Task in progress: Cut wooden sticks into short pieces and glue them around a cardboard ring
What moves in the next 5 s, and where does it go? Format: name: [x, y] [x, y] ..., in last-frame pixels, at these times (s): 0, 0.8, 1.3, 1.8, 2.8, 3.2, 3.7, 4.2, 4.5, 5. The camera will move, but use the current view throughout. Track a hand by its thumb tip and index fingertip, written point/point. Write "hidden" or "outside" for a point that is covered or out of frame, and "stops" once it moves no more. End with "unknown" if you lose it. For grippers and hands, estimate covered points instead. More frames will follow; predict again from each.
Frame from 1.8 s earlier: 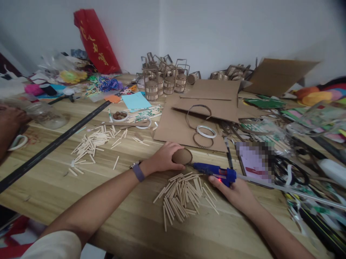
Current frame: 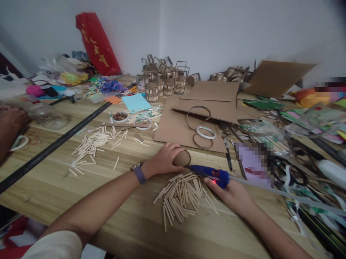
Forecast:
blue hot glue gun: [212, 175] [213, 175] [214, 174] [216, 174] [216, 174] [217, 173] [221, 169] [214, 163] stops
left hand: [185, 172]/[186, 151] [185, 172]/[185, 151] [185, 171]/[186, 151] [187, 168]/[186, 150] [188, 166]/[185, 150] [188, 167]/[185, 150] [187, 166]/[184, 149] [187, 175]/[189, 155] [182, 169]/[186, 152] [178, 167]/[182, 149]
right hand: [206, 178]/[208, 187] [205, 178]/[209, 187] [205, 177]/[206, 183] [207, 177]/[206, 179] [209, 176]/[206, 178] [208, 176]/[206, 178] [212, 171]/[214, 180] [218, 169]/[216, 170] [199, 175]/[189, 171] [193, 172]/[192, 175]

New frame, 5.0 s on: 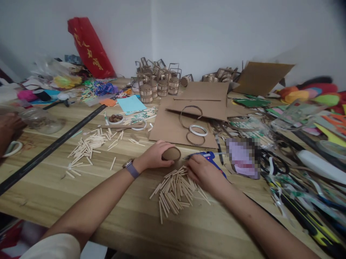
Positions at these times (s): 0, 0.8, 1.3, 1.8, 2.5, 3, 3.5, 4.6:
round cardboard base with ring rim: [171, 155] [171, 163] stops
short wooden stick: hidden [189, 170] [183, 167] [177, 168] [176, 169] [175, 168] [174, 170] [176, 167]
left hand: [173, 163]/[176, 147] [172, 175]/[179, 155] [173, 174]/[178, 153] [174, 176]/[177, 152] [174, 176]/[178, 153] [174, 176]/[177, 153] [173, 175]/[178, 153] [173, 173]/[178, 153]
right hand: [187, 168]/[186, 171] [190, 171]/[188, 174] [184, 166]/[183, 163] [180, 168]/[178, 168] [178, 169]/[177, 171] [178, 168]/[177, 170] [178, 168]/[176, 167] [183, 162]/[175, 158]

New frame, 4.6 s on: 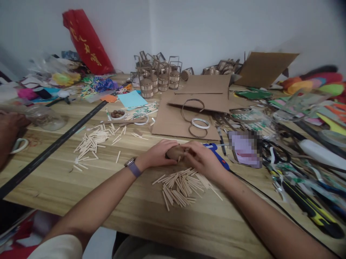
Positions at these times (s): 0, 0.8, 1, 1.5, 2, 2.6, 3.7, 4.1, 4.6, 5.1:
blue hot glue gun: [211, 149] [210, 147] [212, 141] [215, 146] [212, 149] [206, 161] [203, 162] [202, 162] [202, 162] [211, 153]
left hand: [177, 165]/[181, 145] [178, 163]/[181, 145] [177, 162]/[181, 146] [175, 162]/[177, 159] stops
right hand: [187, 153]/[179, 150] [214, 155]/[217, 158] [216, 151]/[216, 151] [208, 157]/[213, 162] [206, 159]/[208, 164] [200, 167]/[200, 171] [198, 167]/[196, 170] [197, 167]/[197, 170] [198, 167]/[198, 171] [204, 159]/[206, 163]

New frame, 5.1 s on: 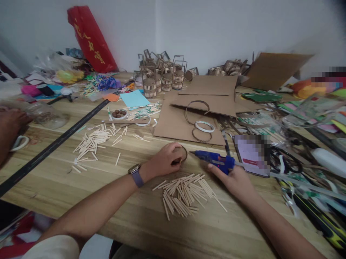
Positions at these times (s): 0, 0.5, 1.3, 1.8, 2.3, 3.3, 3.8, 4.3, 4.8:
blue hot glue gun: [217, 160] [213, 152] [214, 151] stops
short wooden stick: hidden [223, 178] [210, 165] [185, 160] [183, 160] [183, 160] [180, 160] stops
left hand: [177, 163]/[181, 162] [177, 163]/[181, 163] [177, 164]/[181, 162] [175, 165]/[181, 157] [174, 164]/[181, 157] [175, 164]/[182, 156] [173, 165]/[183, 154] [178, 164]/[184, 148] [177, 164]/[185, 148]
right hand: [208, 165]/[209, 169] [223, 160]/[223, 161] [211, 169]/[206, 169] [188, 160]/[185, 164] [187, 160]/[183, 162] [186, 160]/[181, 160] [205, 153]/[203, 151] [215, 160]/[218, 157] [213, 164]/[216, 161]

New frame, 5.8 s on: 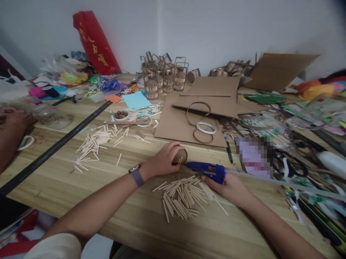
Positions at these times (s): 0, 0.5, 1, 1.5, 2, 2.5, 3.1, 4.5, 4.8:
blue hot glue gun: [210, 171] [208, 171] [208, 172] [208, 172] [212, 167] [213, 152] stops
right hand: [202, 176]/[198, 174] [201, 176]/[199, 176] [201, 176]/[198, 175] [201, 176]/[198, 175] [204, 171]/[202, 170] [218, 160]/[217, 156] [202, 181]/[199, 183] [198, 177]/[195, 181] [200, 175]/[196, 177]

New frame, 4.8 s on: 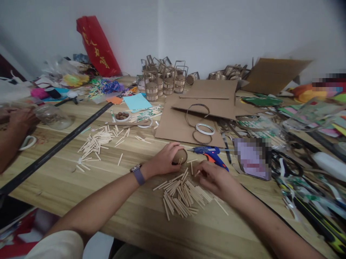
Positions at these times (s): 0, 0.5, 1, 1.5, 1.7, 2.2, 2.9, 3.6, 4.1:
blue hot glue gun: [210, 153] [210, 153] [210, 153] [210, 153] [210, 153] [210, 153] [214, 149] [212, 158] [208, 164]
short wooden stick: [197, 173] [184, 163] [183, 162] [183, 162] [183, 162] [182, 162] [182, 162] [181, 159] [180, 159]
right hand: [199, 175]/[195, 176] [187, 164]/[185, 167] [185, 162]/[183, 164] [185, 162]/[183, 164] [185, 162]/[183, 164] [211, 153]/[213, 155] [215, 158]/[215, 154] [204, 167]/[207, 173] [202, 169]/[207, 178]

